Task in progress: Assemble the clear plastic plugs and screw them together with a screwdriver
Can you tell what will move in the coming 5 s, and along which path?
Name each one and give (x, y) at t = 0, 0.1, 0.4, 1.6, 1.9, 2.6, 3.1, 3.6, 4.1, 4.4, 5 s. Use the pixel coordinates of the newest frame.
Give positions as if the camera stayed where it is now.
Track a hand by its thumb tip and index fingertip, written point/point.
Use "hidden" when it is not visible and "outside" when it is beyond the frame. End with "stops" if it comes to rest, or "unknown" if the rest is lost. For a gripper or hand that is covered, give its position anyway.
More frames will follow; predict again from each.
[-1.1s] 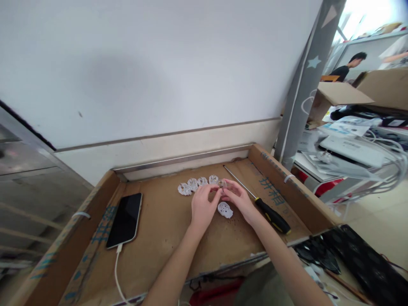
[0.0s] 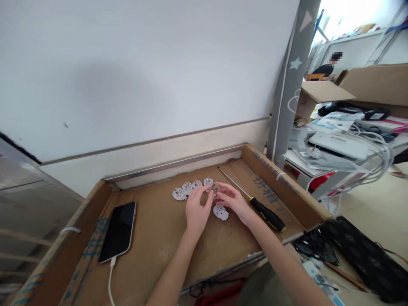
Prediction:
clear plastic plug cover: (215, 189) (216, 189) (216, 192) (223, 190) (225, 190) (234, 182) (220, 195) (215, 206) stops
white plastic plug base: (221, 212) (221, 212) (221, 212) (221, 212) (221, 212) (221, 212) (221, 212) (214, 209) (214, 210) (215, 210) (216, 206)
left hand: (211, 192)/(211, 187) (212, 192)/(209, 184) (214, 194)/(213, 186) (223, 200)/(224, 190) (222, 199)/(225, 188) (226, 205)/(222, 197) (223, 218)/(216, 202) (220, 218)/(217, 192) (221, 218)/(219, 195) (211, 216)/(208, 198) (138, 216)/(120, 203)
right hand: (218, 193)/(215, 184) (218, 193)/(216, 184) (222, 191)/(215, 187) (226, 185)/(220, 183) (227, 186)/(221, 185) (236, 181)/(230, 178) (223, 195)/(220, 188) (217, 208)/(213, 204) (218, 208)/(214, 204) (217, 207)/(216, 205) (218, 205)/(217, 204)

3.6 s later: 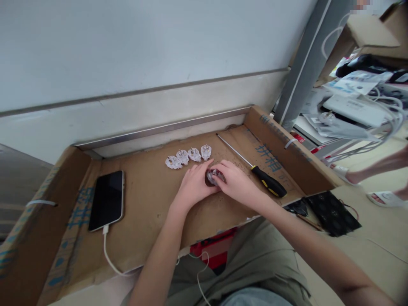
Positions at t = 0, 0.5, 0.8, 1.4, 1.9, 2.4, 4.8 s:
left hand: (219, 187)/(215, 161) (219, 187)/(217, 164) (209, 185)/(205, 167) (125, 186)/(100, 173) (215, 194)/(209, 174) (220, 187)/(217, 172) (220, 178)/(219, 174)
right hand: (216, 178)/(211, 173) (216, 177)/(212, 173) (216, 176)/(214, 174) (217, 174)/(216, 173) (220, 174)/(217, 172) (228, 181)/(225, 169) unknown

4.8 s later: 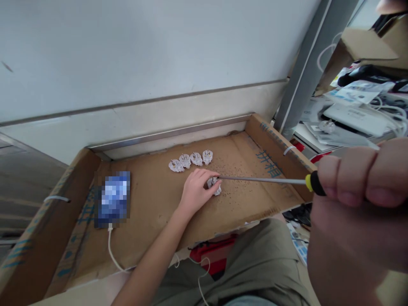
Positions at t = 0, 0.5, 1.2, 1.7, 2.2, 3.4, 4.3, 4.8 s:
black and yellow screwdriver: hidden hidden (275, 166) (280, 169) (279, 171) (270, 173) (260, 172) (255, 159)

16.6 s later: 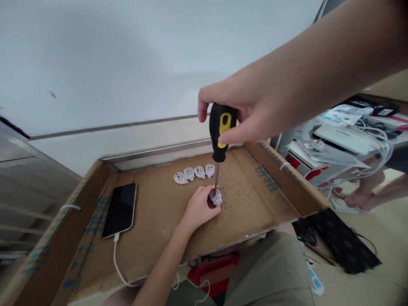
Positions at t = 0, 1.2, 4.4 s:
clear plastic plug cover: (215, 196) (216, 194) (219, 167)
white plastic plug base: (216, 198) (217, 195) (219, 169)
black and yellow screwdriver: (219, 162) (221, 160) (240, 182)
right hand: (221, 138)/(213, 121) (221, 156)/(204, 125) unknown

